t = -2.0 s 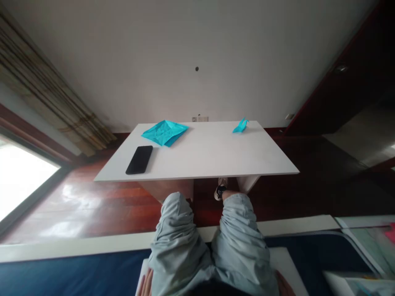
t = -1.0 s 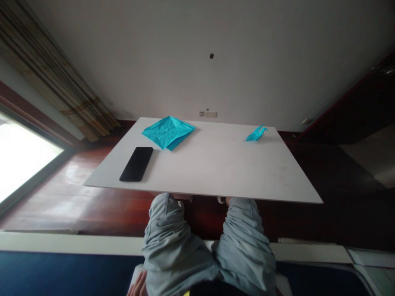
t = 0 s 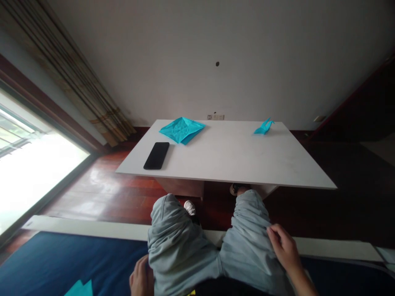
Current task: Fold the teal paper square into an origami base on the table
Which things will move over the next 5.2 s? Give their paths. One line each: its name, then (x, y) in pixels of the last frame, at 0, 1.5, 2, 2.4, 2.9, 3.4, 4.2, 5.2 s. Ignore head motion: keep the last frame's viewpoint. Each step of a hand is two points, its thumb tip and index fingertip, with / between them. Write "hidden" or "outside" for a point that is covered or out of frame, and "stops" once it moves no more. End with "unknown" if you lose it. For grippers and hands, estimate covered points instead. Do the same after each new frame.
teal paper square: (182, 130) (200, 130) (217, 150) (218, 150) (221, 147) (224, 141) (232, 138) (227, 131)
left hand: (153, 269)/(157, 254) (190, 142)/(195, 140) (225, 153)/(225, 150) (236, 157)/(230, 141) (218, 134)/(211, 128) (216, 126)/(211, 124) (213, 122)/(216, 132) (223, 129)/(221, 126)
right hand: (267, 229)/(267, 237) (214, 225)/(219, 224) unknown

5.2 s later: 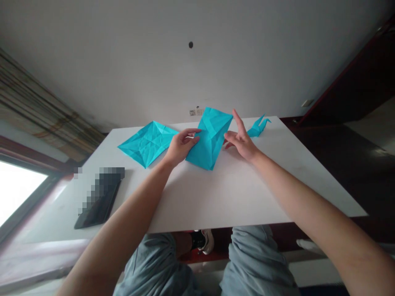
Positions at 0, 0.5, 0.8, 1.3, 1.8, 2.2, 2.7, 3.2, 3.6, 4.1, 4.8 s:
teal paper square: (209, 138) (210, 144) (210, 144) (210, 147) (212, 135) (210, 136) (212, 141) (208, 143) (210, 144) (208, 128) (204, 142)
left hand: (202, 139)/(201, 132) (207, 143)/(205, 131) (208, 144)/(205, 129) (204, 133)/(200, 138) (207, 138)/(198, 142) (200, 136)/(196, 131) (201, 138)/(199, 132) (201, 135)/(194, 139) (203, 142)/(196, 137) (192, 138)/(196, 134) (205, 151)/(207, 148)
right hand: (223, 135)/(227, 112) (214, 145)/(213, 130) (213, 145)/(213, 135) (213, 142)/(221, 144) (218, 135)/(225, 141) (220, 136)/(221, 123) (219, 137)/(217, 134) (221, 137)/(217, 135) (217, 138)/(220, 139) (219, 137)/(223, 137) (215, 151)/(209, 149)

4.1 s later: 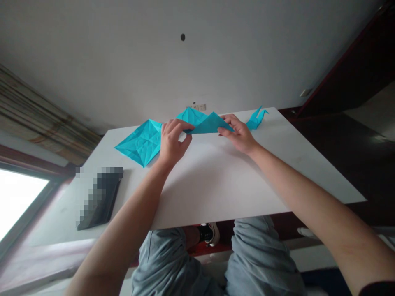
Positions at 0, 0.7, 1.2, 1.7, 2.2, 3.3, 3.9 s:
teal paper square: (204, 123) (202, 138) (201, 137) (200, 131) (207, 148) (208, 143) (210, 142)
left hand: (189, 134)/(193, 130) (203, 147)/(205, 143) (203, 144)/(203, 144) (187, 126)/(179, 119) (204, 145)/(202, 141) (206, 150)/(206, 141) (200, 138)/(199, 141)
right hand: (216, 131)/(221, 132) (214, 146)/(208, 144) (213, 146)/(210, 144) (216, 127)/(218, 127) (216, 146)/(211, 143) (214, 145)/(213, 143) (217, 136)/(218, 124)

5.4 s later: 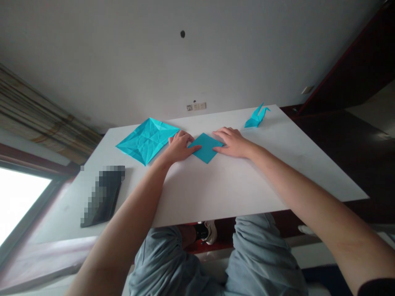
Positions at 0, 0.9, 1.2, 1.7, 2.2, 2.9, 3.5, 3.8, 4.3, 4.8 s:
teal paper square: (206, 148) (210, 133) (210, 130) (203, 135) (204, 138) (207, 145) (208, 147) (209, 148) (211, 150) (212, 151)
left hand: (199, 146)/(193, 143) (203, 140)/(202, 129) (204, 139)/(201, 125) (201, 136)/(196, 128) (203, 142)/(198, 132) (212, 155)/(206, 149) (206, 150)/(198, 137) (207, 151)/(200, 138) (208, 152)/(204, 139) (208, 152)/(204, 137)
right hand: (212, 149)/(209, 134) (217, 129)/(216, 125) (214, 134)/(215, 119) (214, 139)/(216, 136) (216, 142)/(216, 136) (215, 152)/(215, 151) (215, 146)/(208, 138) (214, 149)/(208, 137) (212, 152)/(208, 139) (212, 155)/(210, 140)

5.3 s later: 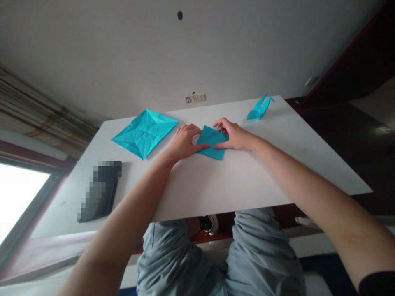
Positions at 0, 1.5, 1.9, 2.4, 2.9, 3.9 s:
left hand: (209, 146)/(204, 137) (209, 145)/(204, 139) (207, 142)/(204, 139) (207, 141)/(205, 139) (204, 139)/(205, 134) (207, 137)/(207, 138)
right hand: (214, 149)/(213, 129) (213, 149)/(210, 131) (213, 150)/(211, 130) (213, 150)/(212, 137) (213, 150)/(210, 133) (213, 150)/(214, 136)

